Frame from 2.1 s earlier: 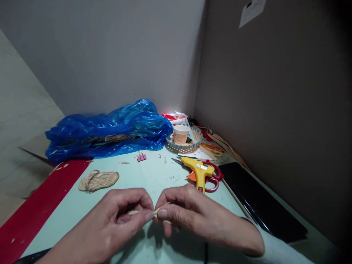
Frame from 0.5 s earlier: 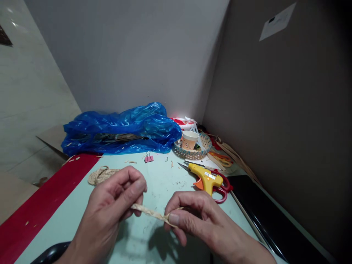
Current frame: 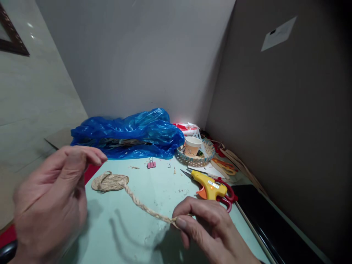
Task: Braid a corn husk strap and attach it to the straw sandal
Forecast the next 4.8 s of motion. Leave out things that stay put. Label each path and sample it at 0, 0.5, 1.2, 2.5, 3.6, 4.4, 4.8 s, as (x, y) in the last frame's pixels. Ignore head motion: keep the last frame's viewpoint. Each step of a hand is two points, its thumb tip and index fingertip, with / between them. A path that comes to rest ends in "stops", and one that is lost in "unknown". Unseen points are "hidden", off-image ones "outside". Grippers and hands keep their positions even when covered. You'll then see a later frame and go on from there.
braided corn husk strap: (146, 209) (147, 200) (147, 199) (146, 246) (162, 235) (166, 190) (165, 190)
small woven straw sandal: (111, 182) (111, 182) (110, 182) outside outside stops
right hand: (172, 215)/(177, 238) (173, 204)/(175, 220) (171, 201)/(179, 222) (173, 229)/(178, 246) (170, 225)/(169, 243) (189, 216)/(184, 234) (182, 217)/(178, 230)

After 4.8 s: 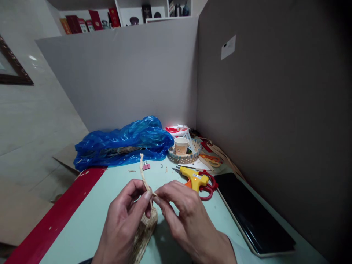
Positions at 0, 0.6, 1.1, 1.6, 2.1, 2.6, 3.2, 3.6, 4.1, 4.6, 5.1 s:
braided corn husk strap: (144, 181) (151, 183) (157, 179) (158, 178) (151, 177) (146, 180) (142, 185) (146, 186) (144, 179) (173, 163) (175, 162)
left hand: (155, 190)/(152, 196) (154, 193)/(151, 199) (149, 208)/(156, 199) (148, 208)/(157, 199) (154, 198)/(152, 190) (154, 194)/(152, 195) (153, 194)/(147, 208) (151, 194)/(145, 210) (149, 189)/(142, 198) (173, 186)/(167, 198) (172, 174)/(169, 184)
right hand: (157, 199)/(154, 209) (153, 200)/(155, 209) (153, 198)/(151, 207) (154, 191)/(155, 202) (152, 198)/(150, 206) (158, 203)/(144, 202) (158, 196)/(158, 202) (154, 212)/(151, 218) (149, 220)/(144, 214) (167, 175)/(169, 185) (166, 174)/(167, 173)

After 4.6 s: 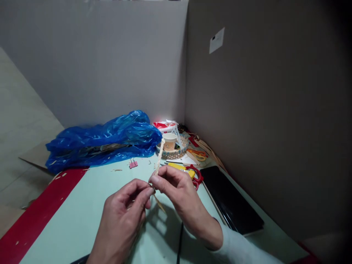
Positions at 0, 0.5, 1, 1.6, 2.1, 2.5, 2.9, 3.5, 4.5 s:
braided corn husk strap: (158, 161) (161, 160) (162, 162) (164, 164) (139, 157) (139, 194) (122, 200) (141, 195) (139, 198)
left hand: (158, 186)/(153, 198) (158, 174)/(155, 183) (152, 173)/(147, 174) (150, 199)/(157, 188) (134, 195)/(155, 178) (140, 188)/(143, 200) (145, 191)/(143, 202) (144, 191)/(142, 199) (144, 194)/(139, 205)
right hand: (152, 176)/(155, 185) (151, 174)/(152, 173) (149, 176)/(152, 181) (154, 174)/(157, 179) (143, 192)/(145, 199) (144, 194)/(141, 197) (145, 196)/(143, 196) (146, 189)/(150, 185) (145, 195)/(137, 200)

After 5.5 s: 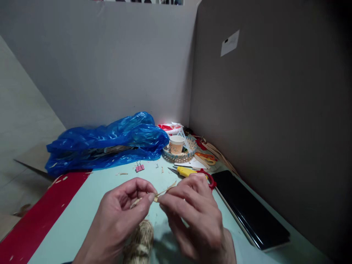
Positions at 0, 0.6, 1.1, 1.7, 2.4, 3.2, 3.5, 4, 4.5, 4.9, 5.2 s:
braided corn husk strap: (137, 201) (144, 204) (138, 208) (155, 203) (160, 200) (159, 191) (139, 204) (152, 202) (143, 198) (143, 194) (139, 203)
left hand: (160, 192)/(156, 198) (160, 202)/(159, 204) (163, 198)/(159, 210) (157, 197)/(158, 210) (163, 196)/(161, 209) (162, 189)/(155, 205) (158, 197)/(153, 217) (154, 198)/(144, 214) (157, 191)/(152, 211) (159, 185)/(153, 204) (152, 181)/(149, 198)
right hand: (168, 203)/(160, 204) (164, 195)/(164, 202) (162, 200)/(160, 206) (165, 201)/(165, 209) (163, 198)/(162, 201) (166, 195)/(161, 196) (163, 201)/(159, 208) (159, 205)/(158, 209) (161, 199)/(163, 211) (162, 193)/(159, 201) (178, 167)/(173, 179)

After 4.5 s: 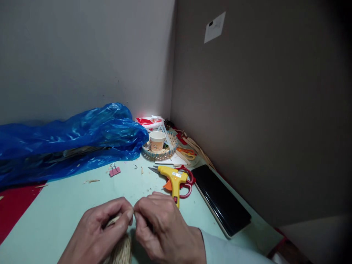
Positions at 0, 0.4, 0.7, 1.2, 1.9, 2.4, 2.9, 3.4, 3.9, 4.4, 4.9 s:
braided corn husk strap: (114, 220) (113, 217) (107, 232) (59, 248) outside (75, 253) (64, 242) (99, 213) (127, 184) (137, 184) (141, 186)
yellow hot glue gun: (174, 177) (174, 177) (174, 177) (171, 180) (136, 206) (139, 203) stops
red-handled scissors: (186, 180) (186, 180) (186, 180) (186, 180) (186, 180) (163, 180) (172, 170) (155, 193) (153, 198) (157, 196) (157, 199)
left hand: (132, 207)/(127, 230) (134, 202)/(128, 225) (124, 199)/(121, 219) (81, 197)/(80, 214) (72, 209)/(66, 229) (94, 199)/(92, 217) (86, 188)/(89, 205) (111, 172)/(116, 182) (129, 173)/(132, 179) (139, 180)/(141, 189) (144, 184)/(145, 194)
right hand: (137, 218)/(140, 230) (138, 210)/(134, 220) (157, 178)/(152, 190) (171, 189)/(180, 185) (144, 216)/(147, 211) (174, 180)/(171, 181) (171, 176)/(173, 159) (158, 207)/(157, 183) (149, 224)/(154, 202) (156, 217)/(157, 204) (153, 218)/(156, 209)

